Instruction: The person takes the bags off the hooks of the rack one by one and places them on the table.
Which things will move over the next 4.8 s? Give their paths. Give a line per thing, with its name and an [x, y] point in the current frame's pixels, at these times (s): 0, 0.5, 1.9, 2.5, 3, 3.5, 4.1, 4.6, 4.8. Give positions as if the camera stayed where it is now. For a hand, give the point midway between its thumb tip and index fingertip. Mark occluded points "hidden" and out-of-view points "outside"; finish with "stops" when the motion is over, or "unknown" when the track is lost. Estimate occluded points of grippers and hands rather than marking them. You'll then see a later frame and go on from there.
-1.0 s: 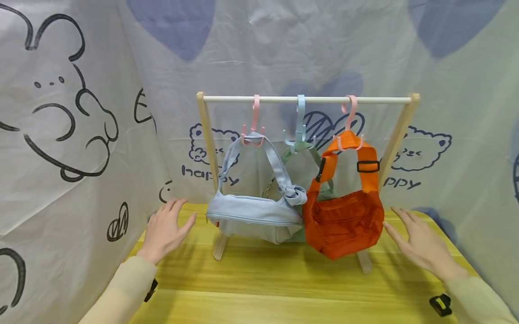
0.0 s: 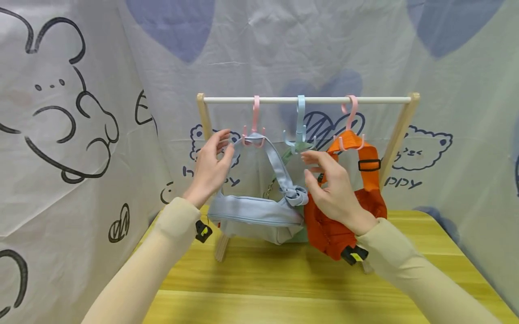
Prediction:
light blue shoulder bag: [255, 217] [255, 217] [251, 218] [248, 215] [245, 212] [245, 209] [246, 205] [250, 212] [250, 212]
left hand: [232, 140] [236, 135] [243, 141] [243, 140] [241, 138] [242, 138] [244, 138] [242, 145] [240, 146]
right hand: [300, 163] [269, 144] [258, 141] [258, 146] [254, 149] stops

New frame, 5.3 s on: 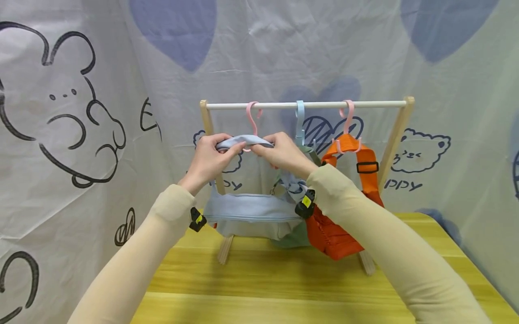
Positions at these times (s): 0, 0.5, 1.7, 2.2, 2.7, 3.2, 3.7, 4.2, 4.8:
light blue shoulder bag: [252, 214] [251, 213] [249, 214] [246, 210] [245, 206] [247, 221] [250, 233] [243, 243] [238, 249]
left hand: [241, 148] [242, 146] [239, 148] [239, 137] [244, 134] [243, 149] [246, 161] [243, 172] [237, 178]
right hand: [254, 153] [254, 150] [250, 149] [251, 149] [252, 151] [252, 156] [267, 166] [266, 204] [272, 224]

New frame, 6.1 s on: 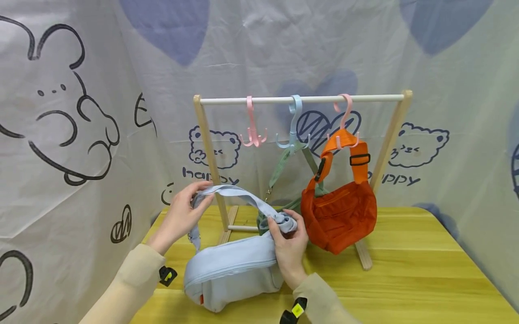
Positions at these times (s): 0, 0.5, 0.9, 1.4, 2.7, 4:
light blue shoulder bag: [234, 271] [235, 263] [237, 259] [238, 259] [234, 268] [222, 294]
left hand: [214, 189] [221, 225] [219, 243] [215, 246] [204, 229] [201, 252]
right hand: [274, 212] [277, 205] [280, 199] [281, 199] [269, 225] [252, 253]

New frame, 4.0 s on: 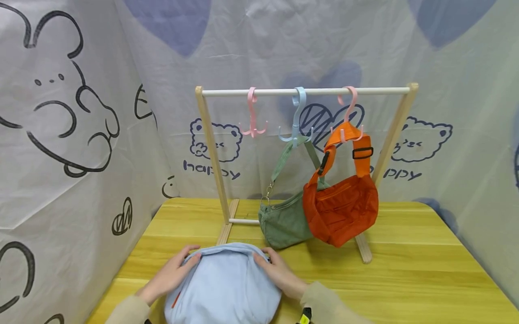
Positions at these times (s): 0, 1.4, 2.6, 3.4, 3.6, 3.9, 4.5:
light blue shoulder bag: [225, 287] [211, 287] [194, 286] [206, 285] stops
left hand: [202, 245] [189, 252] [175, 250] [214, 204] [232, 190] [257, 174] [281, 153]
right hand: [254, 247] [249, 261] [234, 258] [254, 231] [270, 207] [290, 176] [306, 151]

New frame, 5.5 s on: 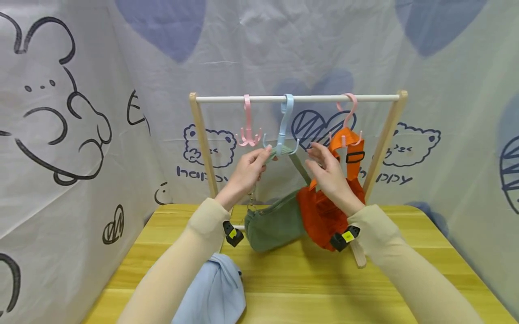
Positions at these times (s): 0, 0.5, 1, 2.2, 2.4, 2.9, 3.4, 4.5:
green shoulder bag: [275, 223] [265, 223] [267, 227] [262, 230] [263, 230] [264, 224] [263, 223] [264, 219]
left hand: [271, 154] [262, 154] [267, 155] [267, 148] [268, 148] [269, 146] stops
right hand: [305, 152] [303, 151] [288, 149] [279, 153] [281, 153] [281, 151] [281, 149] [280, 142]

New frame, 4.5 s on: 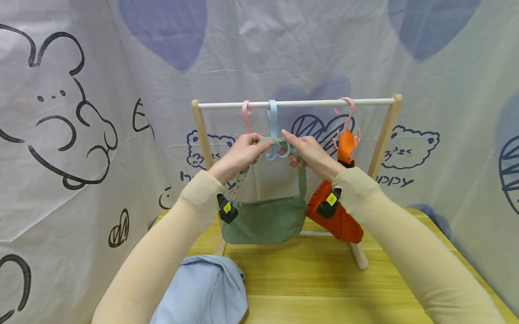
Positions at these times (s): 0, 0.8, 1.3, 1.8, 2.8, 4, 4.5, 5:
green shoulder bag: [264, 221] [266, 219] [266, 217] [266, 218] [264, 221] [265, 236] [266, 224] [273, 218]
left hand: [269, 146] [267, 148] [267, 149] [266, 149] [270, 151] [265, 157] [254, 171] [245, 193]
right hand: [280, 145] [278, 148] [278, 147] [277, 147] [278, 163] [284, 209] [285, 202] [291, 197]

